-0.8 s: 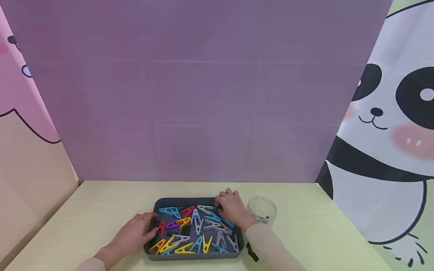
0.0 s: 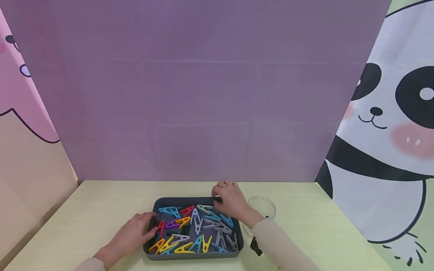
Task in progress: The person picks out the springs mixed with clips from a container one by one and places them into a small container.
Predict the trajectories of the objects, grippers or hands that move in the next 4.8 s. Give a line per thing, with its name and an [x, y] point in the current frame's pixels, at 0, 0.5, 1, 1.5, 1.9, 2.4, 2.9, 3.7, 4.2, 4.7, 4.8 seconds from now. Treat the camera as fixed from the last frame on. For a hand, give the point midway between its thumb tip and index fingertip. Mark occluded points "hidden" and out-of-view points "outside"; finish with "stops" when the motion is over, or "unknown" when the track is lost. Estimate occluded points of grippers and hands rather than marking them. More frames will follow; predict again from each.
small dark spring: [217, 199] [226, 194] [246, 194] [256, 201] [257, 206] hidden hidden hidden hidden hidden hidden
right hand: [222, 197] [231, 192] [251, 191] [261, 198] [263, 203] [264, 207] [263, 204] [242, 198] [221, 210] [205, 221] [203, 222]

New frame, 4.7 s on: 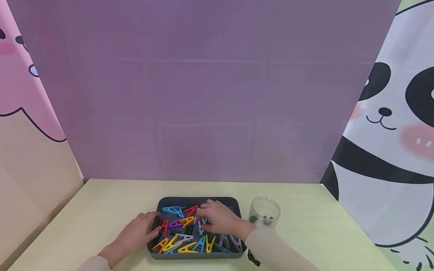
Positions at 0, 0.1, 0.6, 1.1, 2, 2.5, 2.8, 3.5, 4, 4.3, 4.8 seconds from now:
small dark spring: [191, 230] [191, 230] [191, 230] [192, 230] [193, 231] [196, 229] [200, 223] [218, 207] [241, 197] [252, 197] [261, 205]
right hand: [208, 221] [207, 222] [202, 227] [202, 228] [203, 230] [205, 227] [208, 221] [227, 206] [249, 196] [259, 196] [269, 203]

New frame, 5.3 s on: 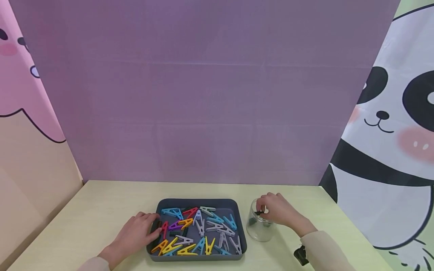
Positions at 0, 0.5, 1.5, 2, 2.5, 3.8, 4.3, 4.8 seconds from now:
small dark spring: [259, 212] [259, 213] [253, 234] stops
right hand: [267, 211] [266, 212] [264, 203] [244, 201] [219, 216] [196, 230] [198, 229] [195, 225]

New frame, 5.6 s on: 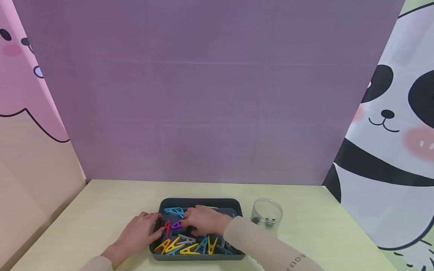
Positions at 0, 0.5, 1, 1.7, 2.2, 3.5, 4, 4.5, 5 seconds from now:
small dark spring: [189, 232] [189, 231] [191, 229] [201, 215] [227, 204] [261, 211] hidden hidden hidden
right hand: [198, 229] [198, 230] [199, 226] [211, 214] [236, 203] [270, 209] [270, 209] [262, 202] [236, 205]

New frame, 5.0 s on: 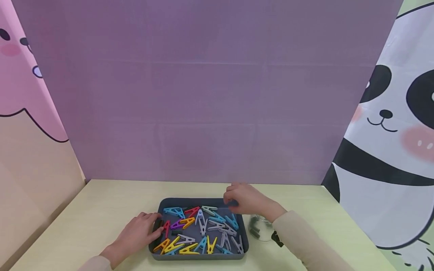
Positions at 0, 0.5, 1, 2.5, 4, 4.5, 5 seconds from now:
small dark spring: [178, 233] [178, 233] [178, 233] [179, 232] [183, 225] [190, 217] [209, 208]
right hand: [236, 205] [212, 213] [199, 220] [190, 230] [194, 223] [202, 216] [220, 206]

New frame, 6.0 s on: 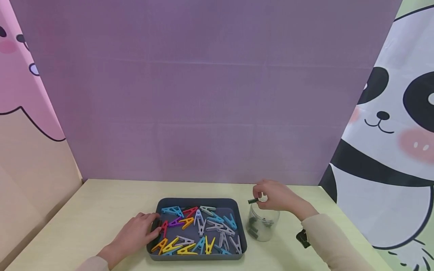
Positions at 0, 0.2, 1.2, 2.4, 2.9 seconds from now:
small dark spring: [254, 201] [259, 200] [262, 212] [265, 238] [265, 238]
right hand: [265, 199] [270, 199] [271, 209] [266, 204] [252, 197]

